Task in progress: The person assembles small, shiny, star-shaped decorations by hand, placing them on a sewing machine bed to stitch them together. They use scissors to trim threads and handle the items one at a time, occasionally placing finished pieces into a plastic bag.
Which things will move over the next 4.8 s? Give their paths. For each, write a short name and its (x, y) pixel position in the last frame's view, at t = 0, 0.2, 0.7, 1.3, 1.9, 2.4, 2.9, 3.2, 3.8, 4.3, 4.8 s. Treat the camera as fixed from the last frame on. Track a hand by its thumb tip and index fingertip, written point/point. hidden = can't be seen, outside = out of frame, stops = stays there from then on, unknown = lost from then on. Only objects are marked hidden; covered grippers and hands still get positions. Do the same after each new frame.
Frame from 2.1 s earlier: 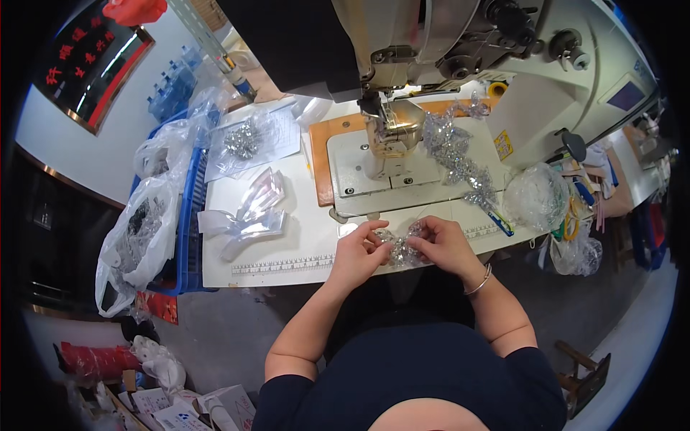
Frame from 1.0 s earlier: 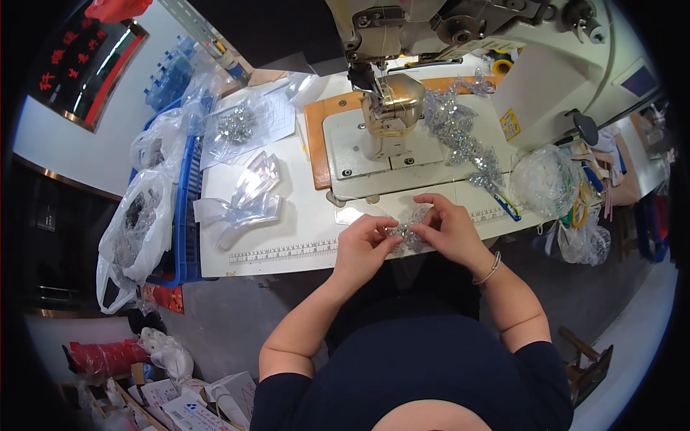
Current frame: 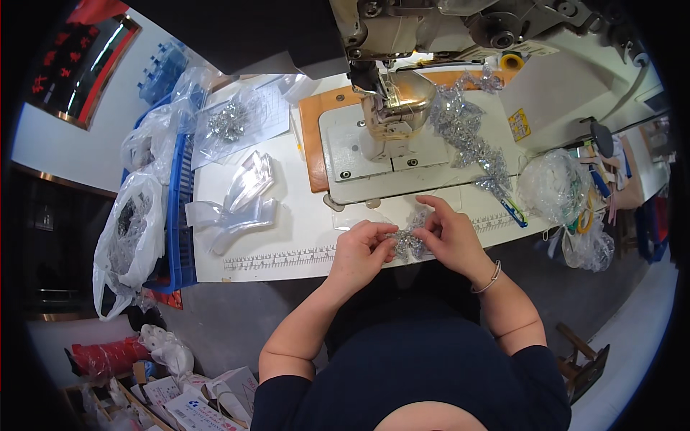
left hand: (392, 240)/(394, 229) (393, 239)/(395, 229) (384, 238)/(384, 223) (395, 268)/(407, 246) (398, 270)/(408, 248) (379, 235)/(387, 218) (379, 228)/(391, 215) (404, 269)/(408, 245) (409, 274)/(409, 247) (406, 274)/(405, 232) (402, 266)/(407, 231)
right hand: (418, 234)/(420, 201) (418, 234)/(420, 200) (417, 236)/(418, 204) (436, 225)/(440, 207) (419, 240)/(416, 221) (415, 240)/(415, 222) (416, 242)/(416, 224) (417, 241)/(416, 224) (429, 247)/(425, 235) (425, 253)/(421, 238) (440, 263)/(428, 224)

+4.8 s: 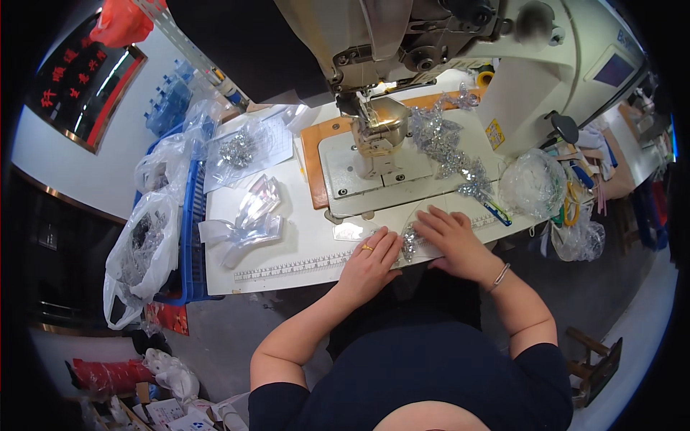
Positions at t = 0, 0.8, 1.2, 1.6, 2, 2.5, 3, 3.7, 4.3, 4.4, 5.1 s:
silver butterfly decoration: (405, 247) (405, 236) (371, 206) (400, 239) (401, 243) (395, 244) (398, 252) (385, 241) (389, 234) (385, 225) (373, 141)
clear plastic strap: (356, 233) (360, 229) (366, 217) (406, 264) (405, 269) (399, 268) (385, 277) (384, 264) (388, 252) (385, 244) (370, 160)
left hand: (398, 273)/(400, 240) (401, 253)/(393, 233) (366, 213)/(369, 212) (390, 248)/(397, 244) (388, 254)/(397, 244) (388, 252)/(385, 248) (389, 261)/(386, 255) (382, 242)/(377, 240) (387, 247)/(388, 221) (385, 237)/(384, 214) (362, 135)/(361, 126)
right hand: (433, 267)/(418, 231) (406, 215)/(403, 210) (444, 193)/(466, 173) (406, 243)/(406, 236) (405, 237)/(404, 235) (412, 251)/(404, 223) (417, 261)/(411, 233) (393, 249)/(400, 237) (401, 231)/(401, 223) (398, 220)/(398, 214) (390, 131)/(393, 134)

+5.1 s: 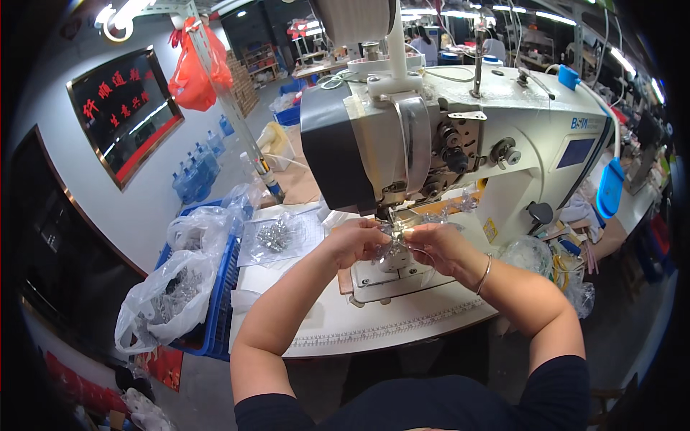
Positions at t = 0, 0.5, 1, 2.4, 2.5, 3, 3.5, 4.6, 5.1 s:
silver butterfly decoration: (395, 240) (391, 232) (392, 227) (391, 229) (390, 235) (370, 298) (372, 318) hidden (388, 338)
clear plastic strap: (392, 254) (389, 244) (390, 239) (389, 241) (387, 247) (373, 313) (376, 333) hidden (395, 350)
blue and green thread snips: (492, 292) (492, 292) (492, 292) hidden hidden (488, 290) (390, 310) (412, 332) (411, 336)
left hand: (387, 235)/(385, 228) (379, 228)/(379, 221) (380, 221)/(387, 206) (377, 220)/(381, 209) (375, 235)/(379, 223) (367, 313)/(352, 302) (373, 329)/(357, 317) unknown
right hand: (407, 232)/(410, 235) (405, 224)/(415, 230) (408, 219)/(423, 225) (411, 221)/(429, 225) (409, 231)/(422, 237) (495, 295)/(494, 285) (403, 321)/(405, 301) (418, 341)/(417, 330) (415, 339)/(415, 330)

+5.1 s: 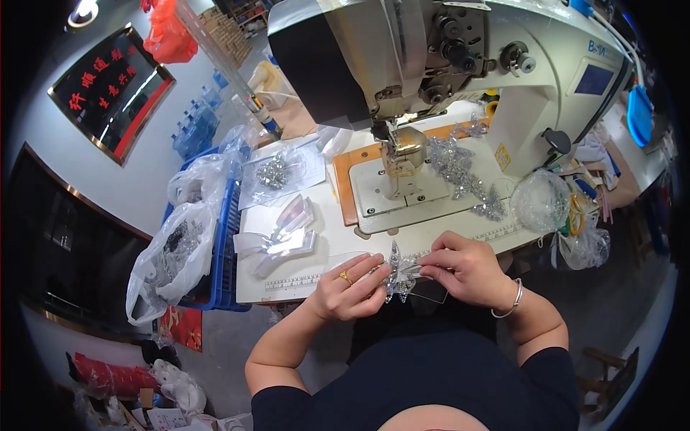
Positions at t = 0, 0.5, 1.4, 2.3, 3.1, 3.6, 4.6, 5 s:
silver butterfly decoration: (397, 274) (397, 266) (401, 250) (380, 248) (396, 258) (399, 247) (401, 261) (401, 262)
clear plastic strap: (404, 287) (398, 283) (420, 275) (365, 265) (392, 247) (388, 245) (377, 253) (381, 251)
blue and green thread snips: (420, 270) (445, 232) (433, 240) (405, 287) (427, 238) (426, 241) (434, 265) (412, 276)
left hand: (381, 282)/(377, 286) (384, 279)/(382, 256) (371, 287)/(367, 272) (379, 246)/(380, 237) (398, 262)/(392, 238) (371, 242)/(372, 229) (388, 274)/(401, 249) (398, 272)/(409, 264)
right hand: (426, 275)/(425, 264) (447, 239)/(421, 227) (416, 260)/(416, 251) (398, 278)/(389, 265) (410, 258)/(406, 251) (416, 249)/(414, 237) (430, 252)/(428, 238) (412, 268)/(405, 254)

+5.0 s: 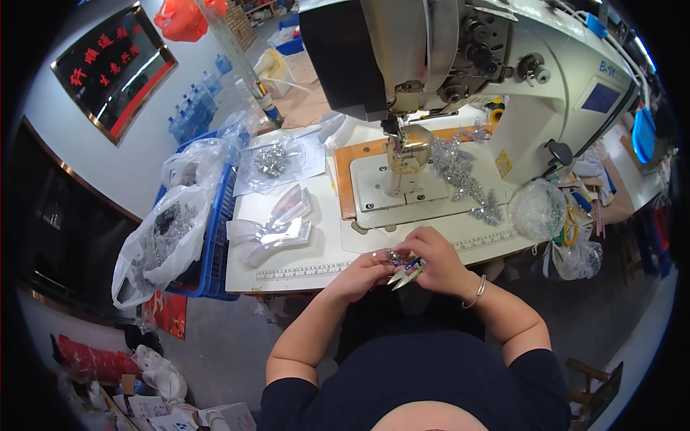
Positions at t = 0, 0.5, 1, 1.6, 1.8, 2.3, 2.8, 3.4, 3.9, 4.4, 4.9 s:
silver butterfly decoration: (397, 260) (409, 267) (397, 251) (403, 252) (402, 255) (405, 257) (403, 259) (402, 257) (401, 255) (398, 260) (406, 278)
clear plastic strap: (377, 248) (389, 253) (404, 259) (396, 248) (395, 252) (403, 250) (401, 252) (400, 250) (399, 249) (395, 253) (404, 288)
blue and green thread snips: (408, 274) (420, 252) (457, 232) (447, 247) (438, 247) (446, 249) (444, 250) (443, 249) (442, 251) (448, 256) (416, 289)
left hand: (393, 270)/(404, 262) (398, 269)/(409, 256) (395, 260)/(399, 244) (396, 259)/(399, 244) (397, 261)/(399, 246) (396, 262)/(400, 246) (389, 264)/(389, 254) (393, 263)/(386, 249) (394, 259)/(387, 248) (390, 266)/(382, 251) (384, 287)/(392, 263)
right hand: (408, 266)/(401, 252) (409, 261)/(413, 250) (434, 234)/(447, 220) (425, 259)/(423, 242) (431, 260)/(423, 239) (419, 258)/(427, 246) (417, 260)/(425, 248) (415, 258)/(423, 248) (413, 258)/(422, 248) (432, 257)/(443, 235) (424, 270)/(412, 267)

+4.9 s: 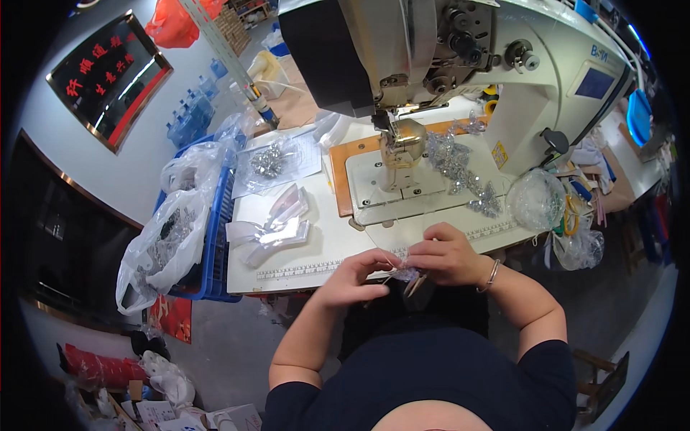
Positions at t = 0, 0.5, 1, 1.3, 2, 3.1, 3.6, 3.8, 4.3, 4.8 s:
silver butterfly decoration: (405, 273) (411, 261) (370, 223) (377, 226) (371, 227) (391, 223) (394, 174) (396, 155) (395, 147) (393, 146)
clear plastic strap: (403, 282) (407, 286) (360, 217) (368, 220) (365, 227) (380, 226) (384, 174) (386, 156) (386, 147) (384, 147)
blue and green thread snips: (415, 283) (443, 248) (453, 240) (422, 251) (417, 241) (430, 205) (437, 165) (437, 161) hidden hidden
left hand: (383, 282)/(391, 258) (405, 251)/(407, 248) (362, 229)/(361, 223) (369, 235)/(366, 231) (370, 235)/(362, 231) (391, 230)/(388, 209) (389, 172)/(383, 156) (385, 150)/(383, 142) (380, 138)/(377, 134) (374, 135)/(374, 131)
right hand: (423, 264)/(410, 261) (428, 249)/(415, 260) (444, 233)/(440, 230) (406, 245)/(397, 231) (384, 236)/(392, 233) (405, 224)/(413, 217) (407, 172)/(417, 171) (410, 152)/(420, 156) (407, 139)/(414, 144) (402, 133)/(408, 134)

